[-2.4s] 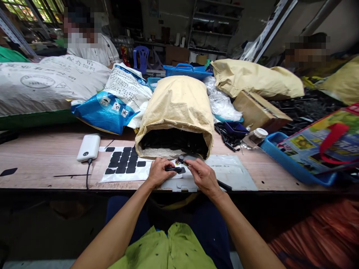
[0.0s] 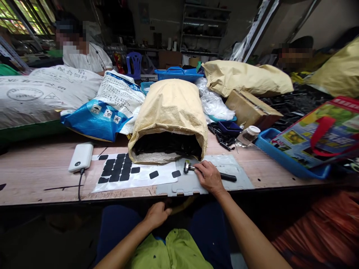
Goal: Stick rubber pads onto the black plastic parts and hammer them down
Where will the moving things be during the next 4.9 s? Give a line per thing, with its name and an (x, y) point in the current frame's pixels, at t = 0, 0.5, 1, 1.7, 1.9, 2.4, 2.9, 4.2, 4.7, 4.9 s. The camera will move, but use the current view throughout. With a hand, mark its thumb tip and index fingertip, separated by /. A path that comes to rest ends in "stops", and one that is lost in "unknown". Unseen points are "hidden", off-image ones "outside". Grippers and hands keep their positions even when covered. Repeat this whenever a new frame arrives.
small hammer with black handle: (209, 173) (208, 172) (208, 172) (199, 176) (196, 178) (199, 182) (207, 172) stops
right hand: (196, 170)/(194, 166) (196, 170)/(194, 167) (196, 170)/(194, 167) (191, 170)/(184, 163) (185, 172)/(177, 166) (189, 174)/(181, 168) (196, 168)/(191, 165) stops

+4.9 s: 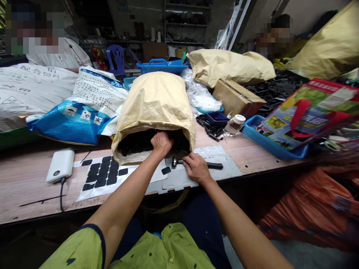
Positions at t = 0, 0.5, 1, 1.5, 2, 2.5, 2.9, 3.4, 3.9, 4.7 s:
small hammer with black handle: (196, 164) (196, 164) (188, 168) (185, 174) (193, 169) (188, 173) (188, 176) (187, 179) (192, 176) (188, 180)
left hand: (171, 139)/(168, 138) (159, 171)/(159, 168) (159, 175)/(159, 163) (158, 175)/(156, 160) (158, 175)/(159, 165) (159, 173)/(160, 168) (159, 174)/(160, 169) (159, 174)/(160, 171) (159, 173)/(161, 169) (158, 170)/(160, 169)
right hand: (185, 163)/(183, 160) (185, 163)/(182, 160) (178, 165)/(172, 161) (172, 170)/(163, 166) (182, 165)/(175, 161) (177, 166)/(170, 161) (175, 171)/(169, 166) (172, 172)/(165, 167) (179, 167)/(173, 161) (177, 173)/(170, 165)

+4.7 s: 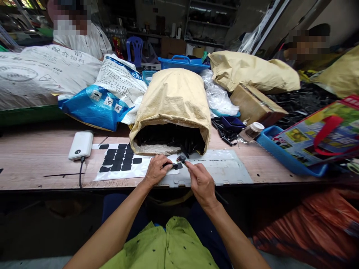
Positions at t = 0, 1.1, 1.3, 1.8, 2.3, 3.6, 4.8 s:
small hammer with black handle: (202, 179) (208, 168) (207, 167) (207, 168) (208, 168) (193, 174) (208, 167)
long black plastic part: (171, 166) (173, 204) hidden hidden hidden hidden hidden
long black plastic part: hidden hidden hidden hidden (174, 150) (166, 164) (196, 171)
left hand: (171, 164)/(172, 164) (171, 202)/(175, 201) (161, 191)/(160, 193) (183, 162)/(187, 158) (176, 152)/(172, 148) (170, 167)/(168, 166) (197, 171)/(199, 166)
right hand: (191, 170)/(185, 161) (197, 167)/(193, 163) (197, 167)/(194, 164) (197, 168)/(194, 164) (197, 167)/(195, 164) (182, 168)/(174, 161) (195, 164)/(192, 160)

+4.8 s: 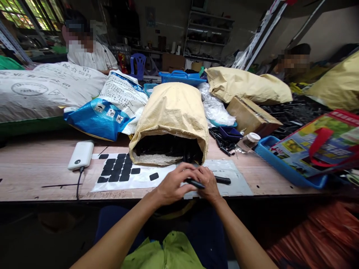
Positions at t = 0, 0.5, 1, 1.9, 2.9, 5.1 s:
small hammer with black handle: (206, 178) (205, 177) (205, 177) (205, 177) (197, 184) (202, 178)
long black plastic part: (194, 183) (186, 221) hidden hidden hidden hidden
long black plastic part: hidden hidden hidden (175, 160) (165, 177) hidden
left hand: (194, 183)/(197, 178) (184, 223)/(190, 218) unknown
right hand: (193, 175)/(190, 170) (193, 175)/(190, 171) (193, 175)/(190, 171) (194, 176)/(190, 173) (186, 177)/(181, 171) (191, 175)/(187, 170)

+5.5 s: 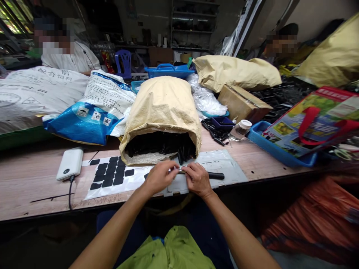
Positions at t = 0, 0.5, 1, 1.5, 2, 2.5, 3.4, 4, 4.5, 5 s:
small hammer with black handle: (199, 174) (197, 173) (197, 173) (194, 173) (185, 176) (190, 178) (199, 171) stops
left hand: (177, 172)/(179, 174) (177, 160)/(181, 160) (163, 172)/(162, 169) (163, 174)/(162, 171) (162, 175)/(162, 171) (162, 176)/(162, 171) (162, 169)/(163, 170) (169, 204)/(166, 210) (171, 214)/(170, 213) (157, 152)/(156, 149)
right hand: (188, 172)/(182, 168) (188, 174)/(182, 169) (185, 173)/(182, 169) (183, 169)/(178, 165) (173, 170)/(166, 164) (177, 172)/(170, 166) (187, 166)/(183, 163) stops

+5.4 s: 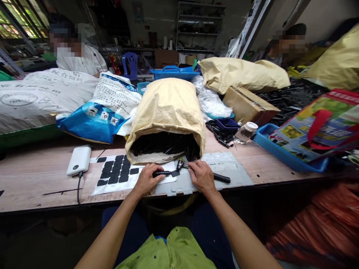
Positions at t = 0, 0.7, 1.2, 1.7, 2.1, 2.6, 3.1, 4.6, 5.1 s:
small hammer with black handle: (203, 173) (190, 179) (192, 178) (200, 173) stops
long black plastic part: (163, 173) (162, 172) (162, 173) (162, 173) (171, 214) hidden hidden hidden hidden
left hand: (164, 175)/(164, 172) (164, 175)/(165, 170) (163, 175)/(165, 170) (162, 174)/(163, 171) (171, 215)/(172, 212) (164, 197)/(163, 193) (162, 169)/(163, 171) (168, 170)/(163, 174) (162, 172)/(166, 169)
right hand: (190, 168)/(187, 165) (178, 172)/(171, 166) (180, 173)/(173, 167) (189, 168)/(184, 164) stops

